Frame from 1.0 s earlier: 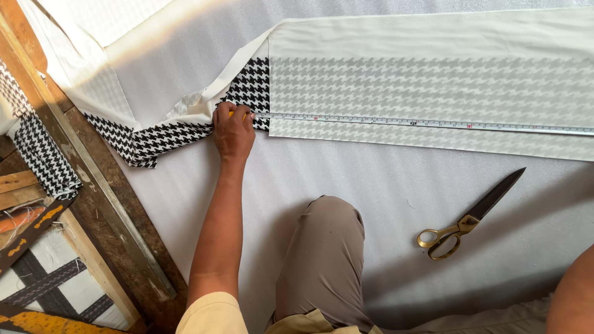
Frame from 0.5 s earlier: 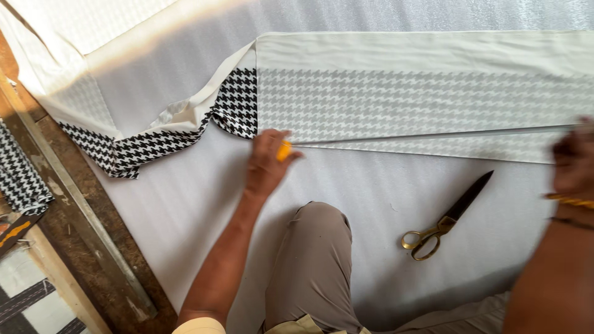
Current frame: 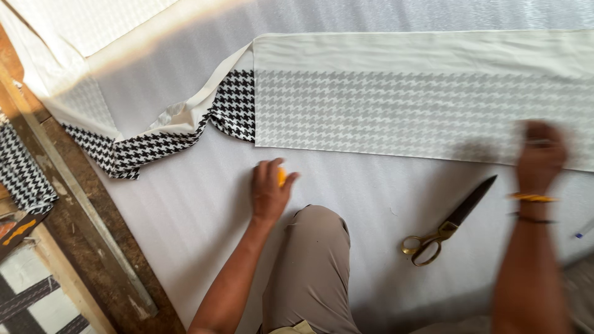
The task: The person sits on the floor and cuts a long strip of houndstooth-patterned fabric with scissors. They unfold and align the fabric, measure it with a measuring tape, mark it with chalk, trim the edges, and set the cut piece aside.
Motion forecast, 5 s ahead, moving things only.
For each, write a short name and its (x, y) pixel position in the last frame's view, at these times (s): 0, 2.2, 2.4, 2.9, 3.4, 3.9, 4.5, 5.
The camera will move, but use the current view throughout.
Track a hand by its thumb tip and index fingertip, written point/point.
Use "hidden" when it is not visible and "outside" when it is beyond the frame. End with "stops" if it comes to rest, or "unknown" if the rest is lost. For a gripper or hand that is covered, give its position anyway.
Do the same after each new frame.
yellow tape measure: (280, 176) (245, 198) stops
brass-handled scissors: (448, 227) (448, 227) (448, 227) (457, 211) (461, 203) (402, 191) (312, 217) (297, 194)
left hand: (300, 174)/(284, 159) (232, 131)/(219, 136) (245, 125)/(236, 135) (262, 130)/(232, 115) (263, 145)/(262, 124) (262, 149)/(262, 130) stops

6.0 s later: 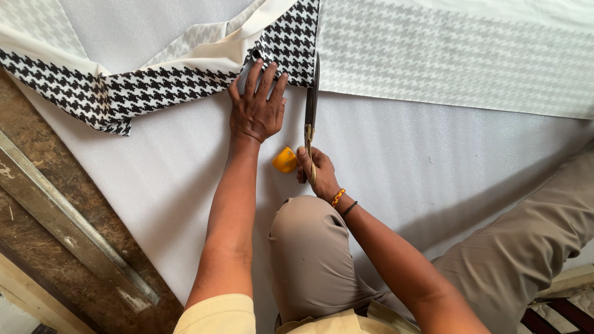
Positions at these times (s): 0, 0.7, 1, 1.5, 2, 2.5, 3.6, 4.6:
brass-handled scissors: (310, 128) (313, 104) (315, 83) (313, 68) (309, 71) (312, 53) (384, 102) hidden
large houndstooth cloth with tail: (175, 82) (175, 82) (175, 82) (175, 82) (168, 68) (169, 63) (142, 128) (136, 155)
left hand: (282, 99)/(285, 76) (281, 100)/(283, 77) (280, 101)/(282, 79) (277, 102)/(279, 81) (279, 38)/(290, 15) (295, 5)/outside (203, 69)/(183, 40) (217, 213)/(199, 194)
right hand: (300, 148)/(299, 163) (299, 127)/(305, 146) (304, 109)/(305, 129) (303, 91)/(305, 114) (295, 92)/(298, 115) (297, 75)/(298, 101) (368, 131)/(378, 149) outside

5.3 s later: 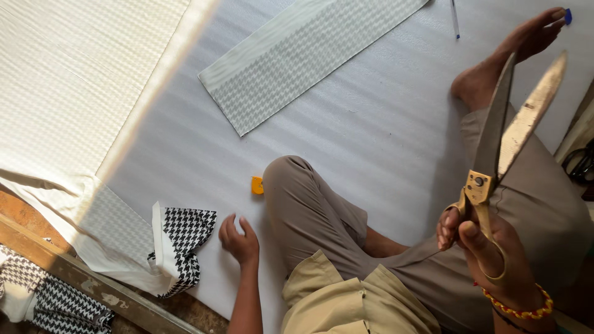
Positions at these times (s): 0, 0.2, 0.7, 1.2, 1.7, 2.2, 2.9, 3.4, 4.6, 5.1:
brass-handled scissors: (480, 184) (505, 187) (459, 174) (432, 167) (393, 139) (378, 124) (347, 157) (340, 150) (338, 137) (337, 139)
folded houndstooth fabric strip: (302, 54) (302, 54) (315, 46) (305, 59) (239, 116) (238, 115) (247, 113) (245, 111) (253, 109) (250, 109)
left hand: (242, 218)/(233, 216) (262, 183)/(254, 171) (228, 128)/(224, 138) (218, 138)/(212, 145) (198, 113)/(177, 104) (323, 100)/(310, 75) (311, 92)/(296, 71) (317, 94)/(305, 75) stops
right hand: (471, 224)/(450, 225) (479, 226)/(464, 226) (441, 201)/(434, 207) (416, 192)/(416, 200) (383, 163)/(384, 175) (380, 135)/(376, 155) (359, 163)/(350, 187) (358, 154)/(344, 178) (358, 143)/(339, 164) (350, 146)/(342, 166)

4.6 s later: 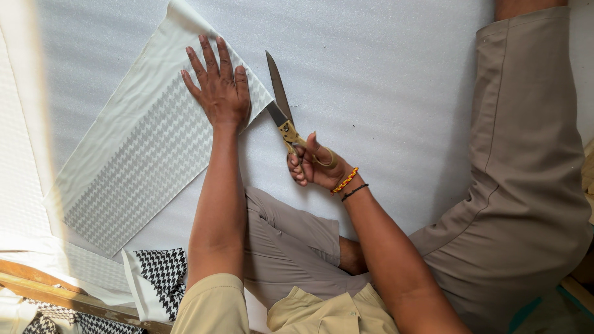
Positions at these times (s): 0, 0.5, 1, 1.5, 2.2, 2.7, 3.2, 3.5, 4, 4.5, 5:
brass-handled scissors: (289, 130) (289, 131) (284, 127) (272, 119) (261, 94) (261, 106) (243, 77) (241, 73) (228, 59) (224, 57) (265, 38)
left hand: (241, 65)/(220, 36) (243, 65)/(221, 38) (239, 66)/(220, 37) (237, 67)/(217, 39) (233, 68)/(212, 41) (216, 48)/(195, 24) (208, 42)/(190, 10) (209, 44)/(190, 12) (208, 44)/(186, 12) (208, 45)/(189, 14) (220, 43)/(190, 14)
right hand: (316, 134)/(300, 164) (307, 138)/(305, 164) (308, 129)/(298, 161) (288, 128)/(290, 153) (275, 105)/(275, 136) (268, 114)/(277, 139) (262, 90)/(258, 123) (256, 92)/(262, 121) (247, 73)/(242, 109) (240, 74)/(247, 106) (266, 74)/(285, 93)

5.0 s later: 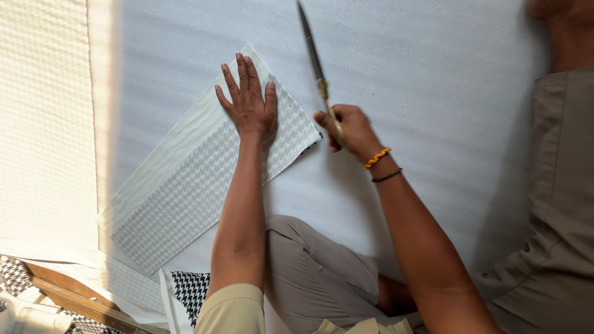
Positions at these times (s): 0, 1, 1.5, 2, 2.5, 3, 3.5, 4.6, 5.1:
yellow tape measure: hidden hidden (252, 244) (239, 251) (311, 213) (251, 74) (276, 59) (264, 50) (267, 49)
brass-handled scissors: (322, 87) (441, 61) (432, 105) (433, 133) stops
folded houndstooth fabric strip: (204, 164) (195, 176) stops
left hand: (271, 83)/(246, 58) (276, 119)/(250, 94) (266, 244)/(259, 229) (223, 228)/(231, 216) (329, 203)/(317, 176) (258, 75)/(257, 73) unknown
right hand: (316, 115)/(329, 131) (430, 101)/(446, 94) (416, 135)/(428, 134) (305, 198)/(303, 195) (319, 194)/(322, 192) (331, 124)/(339, 125) (335, 127)/(344, 126) (400, 8)/(409, 12) outside

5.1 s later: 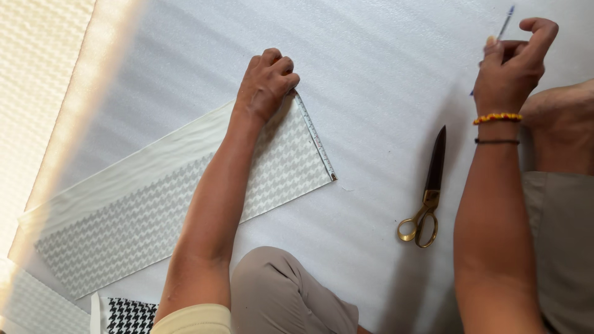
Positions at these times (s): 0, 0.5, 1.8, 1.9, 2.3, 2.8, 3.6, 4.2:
yellow tape measure: (291, 86) (294, 87) (243, 145) (213, 193) (212, 306) (208, 321) stops
folded houndstooth fabric strip: (176, 190) (176, 190) (176, 190) (176, 190) (180, 192) (204, 168) (202, 192) (223, 203)
blue ballpoint pen: (497, 39) (333, 136) (433, 131) (443, 122) (418, 93) stops
left hand: (292, 88)/(292, 87) (298, 87)/(296, 83) (257, 138)/(254, 126) (230, 182)/(219, 168) (224, 289)/(204, 285) (86, 259)/(63, 272) (103, 295)/(107, 298) (262, 191)/(257, 175)
right hand: (494, 39)/(504, 38) (322, 125)/(324, 118) (424, 129)/(429, 113) (435, 129)/(443, 107) (343, 143)/(347, 137) (330, 142)/(337, 143) (325, 127)/(332, 129) (420, 197)/(429, 192)

